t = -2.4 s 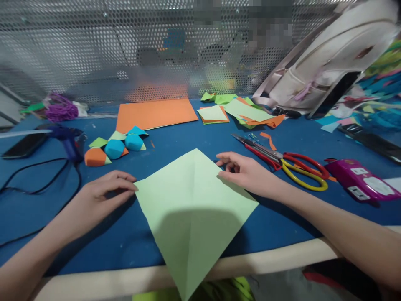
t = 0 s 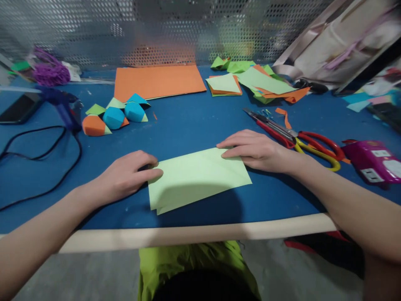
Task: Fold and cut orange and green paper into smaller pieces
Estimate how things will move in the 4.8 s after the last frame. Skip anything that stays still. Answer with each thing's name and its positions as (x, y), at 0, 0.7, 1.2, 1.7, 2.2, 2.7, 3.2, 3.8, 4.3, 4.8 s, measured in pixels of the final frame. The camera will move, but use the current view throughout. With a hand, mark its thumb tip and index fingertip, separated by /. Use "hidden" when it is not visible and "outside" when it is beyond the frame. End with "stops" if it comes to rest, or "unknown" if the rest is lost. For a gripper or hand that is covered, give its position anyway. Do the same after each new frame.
light green paper sheet: (198, 178) (196, 179) (196, 179) (196, 179) (198, 177) (197, 177) (209, 184) (202, 124) (182, 133) (176, 151)
left hand: (149, 172)/(160, 174) (157, 173)/(157, 172) (157, 175)/(158, 173) (154, 173)/(160, 175) (153, 177)/(162, 180) (161, 225)/(163, 199) (159, 191)/(170, 182) (178, 119)/(181, 127) (174, 132)/(179, 103) (181, 124)/(184, 102)
right hand: (233, 156)/(221, 161) (236, 152)/(221, 159) (238, 152)/(222, 159) (241, 152)/(221, 159) (232, 166)/(220, 166) (225, 174)/(218, 164) (222, 171)/(212, 157) (216, 138)/(217, 129) (223, 70)/(216, 75) (208, 81)/(209, 101)

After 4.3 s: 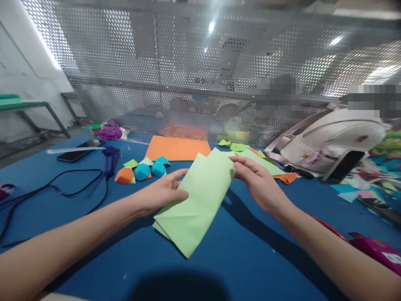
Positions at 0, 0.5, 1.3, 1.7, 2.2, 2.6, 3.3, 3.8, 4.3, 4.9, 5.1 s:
light green paper sheet: (199, 199) (193, 215) (193, 219) (197, 220) (201, 225) (201, 224) (200, 193) (201, 191) (201, 190) stops
left hand: (195, 199)/(199, 175) (202, 196)/(203, 176) (194, 202)/(212, 177) (196, 207)/(220, 182) (198, 210)/(220, 185) (203, 211)/(222, 187) (183, 182)/(179, 178) (183, 184)/(176, 182) (182, 179)/(175, 184) (179, 177)/(175, 182) (177, 175)/(175, 179)
right hand: (232, 166)/(227, 163) (223, 171)/(222, 180) (222, 169)/(220, 172) (225, 173)/(226, 178) (225, 171)/(223, 178) (225, 173)/(223, 180) (225, 168)/(222, 174) (226, 172)/(224, 179) stops

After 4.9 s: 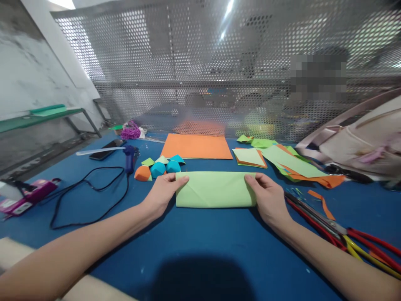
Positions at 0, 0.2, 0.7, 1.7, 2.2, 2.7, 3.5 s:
light green paper sheet: (216, 190) (215, 189) (214, 192) (210, 198) (213, 199) (213, 198) (214, 202)
left hand: (193, 177)/(189, 182) (191, 175)/(189, 179) (188, 174)/(184, 186) (184, 183)/(176, 189) (188, 185)/(200, 182) (202, 191)/(200, 197) (211, 194)/(228, 202)
right hand: (245, 176)/(245, 180) (245, 175)/(245, 181) (244, 176)/(242, 184) (237, 187)/(237, 192) (238, 186)/(236, 184) (242, 187)/(236, 183) (241, 187)/(239, 180)

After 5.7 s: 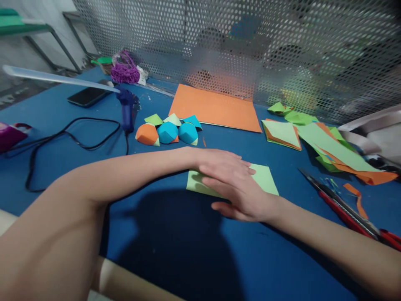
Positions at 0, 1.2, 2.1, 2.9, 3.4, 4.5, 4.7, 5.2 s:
left hand: (234, 178)/(248, 177) (235, 174)/(251, 181) (237, 175)/(250, 180) (248, 192)/(255, 182) (225, 246)/(229, 201) (222, 243)/(217, 207) (204, 228)/(193, 202) (206, 167)/(207, 155)
right hand: (212, 208)/(193, 182) (200, 274)/(178, 207) (247, 274)/(209, 201) (253, 253)/(238, 193) (239, 258)/(236, 197) (235, 259)/(239, 204) (264, 256)/(268, 211) (249, 188)/(247, 158)

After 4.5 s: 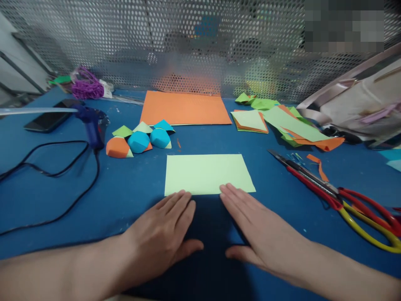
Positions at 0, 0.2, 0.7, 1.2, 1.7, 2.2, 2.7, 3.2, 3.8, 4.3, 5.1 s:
light green paper sheet: (208, 174) (207, 175) (206, 175) (208, 168) (210, 160) (210, 165) (193, 170) (187, 171) (193, 173) (199, 175) (208, 169)
red and black utility knife: (308, 179) (308, 179) (308, 179) (308, 179) (308, 179) (308, 179) (308, 179) (305, 175) (286, 156) (260, 157) (277, 155)
left hand: (201, 239)/(195, 206) (181, 229)/(172, 207) (180, 170)/(181, 158) (177, 154)/(172, 134) (181, 155)/(182, 154) (175, 151)/(175, 153) (174, 158)/(169, 154) (167, 162)/(161, 157) (204, 174)/(193, 151) (206, 190)/(208, 154) (210, 195)/(237, 193)
right hand: (222, 251)/(217, 197) (244, 241)/(243, 198) (226, 180)/(220, 152) (229, 168)/(235, 169) (240, 155)/(240, 153) (237, 155)/(234, 140) (293, 137)/(286, 131) (320, 189)/(314, 181) (284, 167)/(280, 159) (256, 168)/(253, 166) (282, 165)/(271, 156)

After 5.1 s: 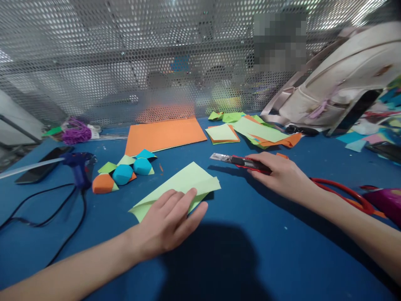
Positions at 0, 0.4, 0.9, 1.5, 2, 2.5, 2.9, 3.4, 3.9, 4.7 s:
light green paper sheet: (179, 189) (183, 198) (179, 202) (180, 197) stops
red and black utility knife: (243, 163) (241, 173) (243, 176) (245, 178) (247, 181) (248, 183) (246, 182) (247, 186) (248, 191) (248, 199)
left hand: (188, 213)/(208, 206) (175, 191)/(193, 177) (192, 205)/(201, 189) (188, 203)/(197, 185) (188, 203)/(197, 185) unknown
right hand: (250, 170)/(242, 163) (250, 175)/(235, 167) (253, 178)/(240, 173) (255, 179)/(240, 174) (258, 183)/(242, 176) (257, 186)/(242, 177) (256, 184)/(241, 177) (255, 187)/(240, 180) (257, 194)/(241, 185) (260, 203)/(245, 192)

